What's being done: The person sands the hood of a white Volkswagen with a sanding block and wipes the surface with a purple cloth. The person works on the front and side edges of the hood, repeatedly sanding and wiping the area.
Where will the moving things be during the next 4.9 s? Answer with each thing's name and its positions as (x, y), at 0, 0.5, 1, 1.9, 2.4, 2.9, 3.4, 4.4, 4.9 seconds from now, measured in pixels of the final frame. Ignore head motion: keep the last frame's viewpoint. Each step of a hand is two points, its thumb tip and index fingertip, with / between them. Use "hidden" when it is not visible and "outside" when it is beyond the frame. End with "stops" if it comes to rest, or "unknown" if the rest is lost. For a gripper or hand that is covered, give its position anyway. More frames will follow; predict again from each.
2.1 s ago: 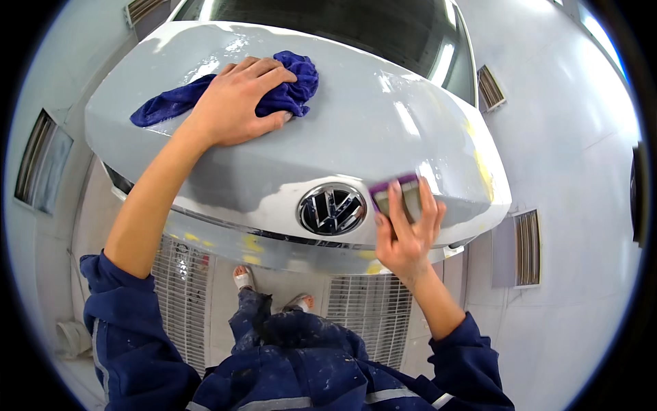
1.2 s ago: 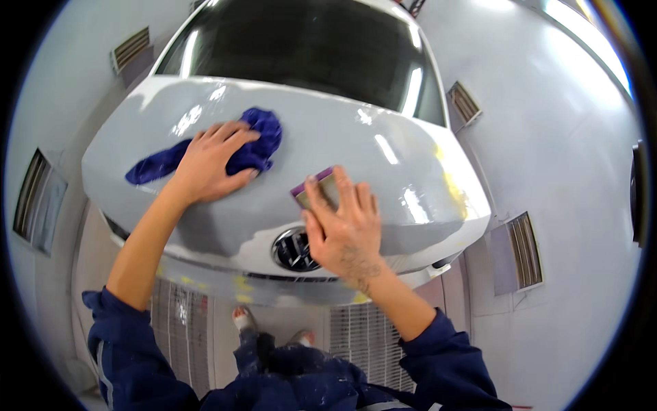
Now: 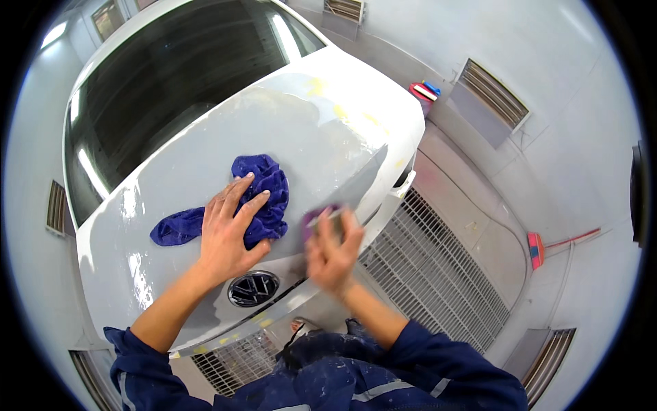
purple cloth: (246, 200) (246, 196) (227, 201) (234, 201) (231, 200) (238, 198) (296, 165) (311, 155) (317, 150)
purple sanding block: (323, 228) (353, 196) (291, 221) (300, 227) (264, 227) (353, 201) (339, 222) (371, 203) (406, 171)
left hand: (263, 238)/(265, 197) (268, 222)/(266, 191) (246, 219)/(244, 189) (250, 224)/(245, 193) (249, 225)/(244, 194) (253, 231)/(260, 192) (309, 201)/(324, 178) (314, 196)/(332, 167) (328, 187)/(343, 155)
right hand: (319, 228)/(332, 203) (344, 193)/(365, 180) (291, 212)/(318, 196) (290, 220)/(319, 208) (269, 226)/(298, 212) (339, 202)/(361, 190) (340, 210)/(357, 196) (380, 185)/(392, 177) (404, 170)/(411, 165)

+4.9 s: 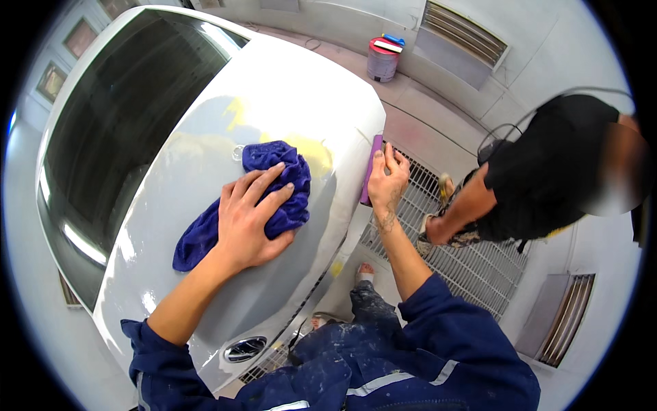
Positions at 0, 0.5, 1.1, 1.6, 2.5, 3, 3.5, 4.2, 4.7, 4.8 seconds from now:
purple cloth: (257, 195) (242, 194) (240, 197) (211, 221) (203, 227) (198, 226) (199, 232) (223, 194) (196, 217) (198, 221)
purple sanding block: (377, 167) (344, 211) (319, 135) (281, 152) (311, 154) (266, 134) (297, 155) (301, 161) (260, 146) (291, 169)
left hand: (284, 231)/(288, 192) (276, 216)/(268, 193) (276, 218)/(263, 188) (248, 244)/(223, 208) (233, 231)/(200, 216) (231, 230)/(195, 216) (236, 229)/(199, 219) (262, 195)/(247, 189) (249, 212)/(206, 194) (250, 210)/(210, 192)
right hand: (374, 168)/(381, 157) (342, 204)/(352, 180) (317, 151)/(312, 129) (286, 163)/(270, 146) (308, 163)/(289, 149) (268, 144)/(256, 131) (291, 160)/(275, 146) (283, 168)/(269, 150) (257, 163)/(252, 146) (267, 170)/(259, 152)

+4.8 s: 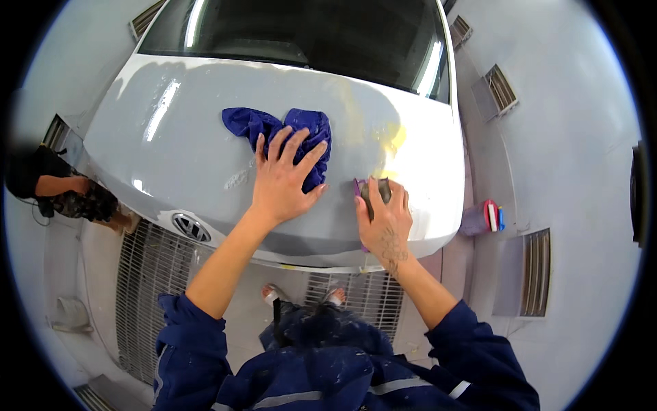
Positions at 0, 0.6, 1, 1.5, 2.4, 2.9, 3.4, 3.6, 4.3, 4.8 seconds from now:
purple sanding block: (372, 203) (382, 225) (365, 196) (369, 168) (388, 190) (391, 175) (391, 147) (377, 184) (391, 185) (395, 188)
left hand: (321, 182)/(324, 141) (321, 184)/(314, 140) (320, 180)/(310, 134) (319, 179)/(307, 135) (321, 180)/(310, 136) (319, 181)/(312, 136) (325, 179)/(324, 143) (320, 181)/(318, 147) (330, 181)/(326, 146) (316, 181)/(315, 145)
right hand: (362, 183)/(374, 168) (371, 234)/(375, 213) (356, 182)/(362, 166) (367, 186)/(371, 165) (383, 195)/(385, 175) (384, 181)/(386, 164) (383, 171)/(384, 153) (375, 183)/(375, 164) (379, 193)/(384, 170) (388, 198)/(390, 181)

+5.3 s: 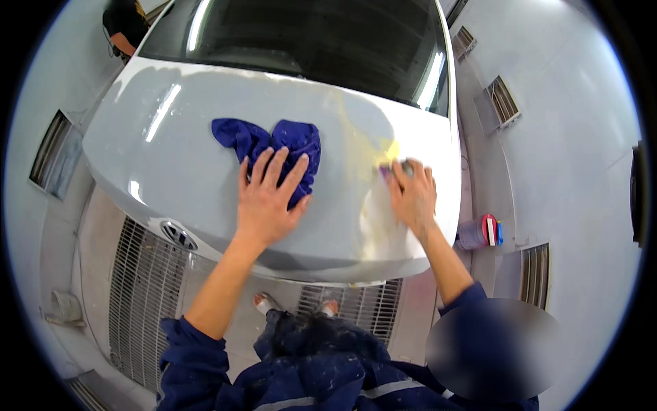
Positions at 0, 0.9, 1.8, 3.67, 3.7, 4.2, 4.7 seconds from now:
purple cloth: (279, 149) (271, 151) (275, 143) (295, 113) (291, 117) (301, 115) (294, 118)
purple sanding block: (397, 174) (364, 192) (369, 140) (369, 123) (367, 134) (381, 124) (374, 156)
left hand: (301, 197)/(300, 157) (298, 199)/(295, 161) (309, 199)/(304, 166) (346, 151)/(338, 127) (342, 151)/(334, 127) (337, 152)/(337, 125) (331, 154)/(331, 126)
right hand: (387, 182)/(391, 166) (363, 188)/(364, 171) (359, 144)/(362, 133) (370, 121)/(372, 113) (364, 128)/(366, 118) (370, 120)/(370, 109) (368, 145)/(368, 133)

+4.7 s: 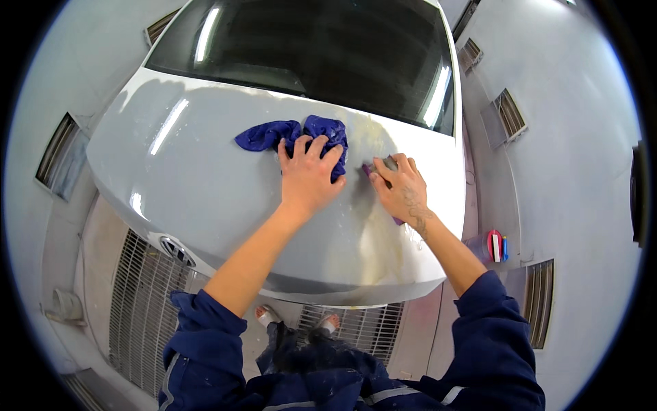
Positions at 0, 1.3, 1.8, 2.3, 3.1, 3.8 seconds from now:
purple cloth: (303, 140) (325, 154) (326, 151) (328, 150) (321, 150) (305, 142)
purple sanding block: (383, 180) (405, 174) (407, 180) (418, 172) (380, 153) (377, 190)
left hand: (339, 177)/(340, 149) (349, 200)/(350, 180) (348, 194)/(355, 167) (351, 190)/(360, 160) (347, 190)/(354, 163) (331, 165)/(324, 143)
right hand: (377, 169)/(378, 156) (398, 164)/(398, 154) (401, 172)/(401, 160) (409, 159)/(411, 147) (371, 151)/(369, 136) (374, 202)/(372, 177)

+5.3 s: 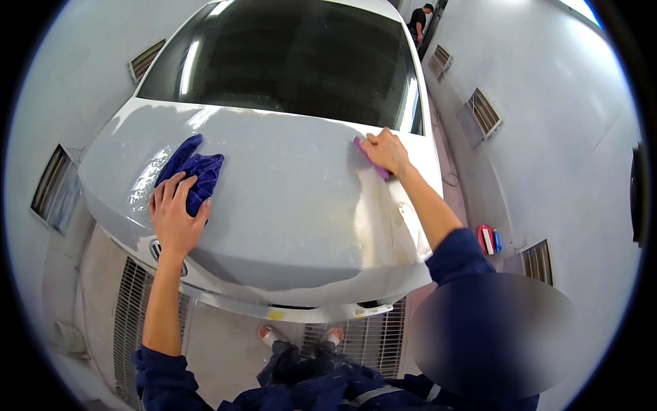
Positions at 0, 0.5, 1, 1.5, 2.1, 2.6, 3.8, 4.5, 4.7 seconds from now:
purple cloth: (193, 175) (186, 180) (185, 182) (173, 180) stops
purple sanding block: (374, 156) (374, 162) (341, 267) (417, 366) (390, 373) (350, 373) (319, 266) (295, 239) (223, 224)
left hand: (202, 204)/(190, 178) (201, 214)/(191, 176) (202, 211)/(200, 174) (279, 249)/(261, 208) (364, 290)/(383, 255) (200, 276)/(195, 240) (185, 198)/(202, 154) (185, 191)/(207, 158) (185, 193)/(205, 158)
right hand: (365, 142)/(366, 141) (363, 146)/(367, 142) (343, 274)/(340, 247) (426, 352)/(429, 344) (403, 364)/(401, 355) (365, 366)/(352, 367) (298, 253)/(336, 254) (271, 227)/(313, 227) (226, 223)/(259, 220)

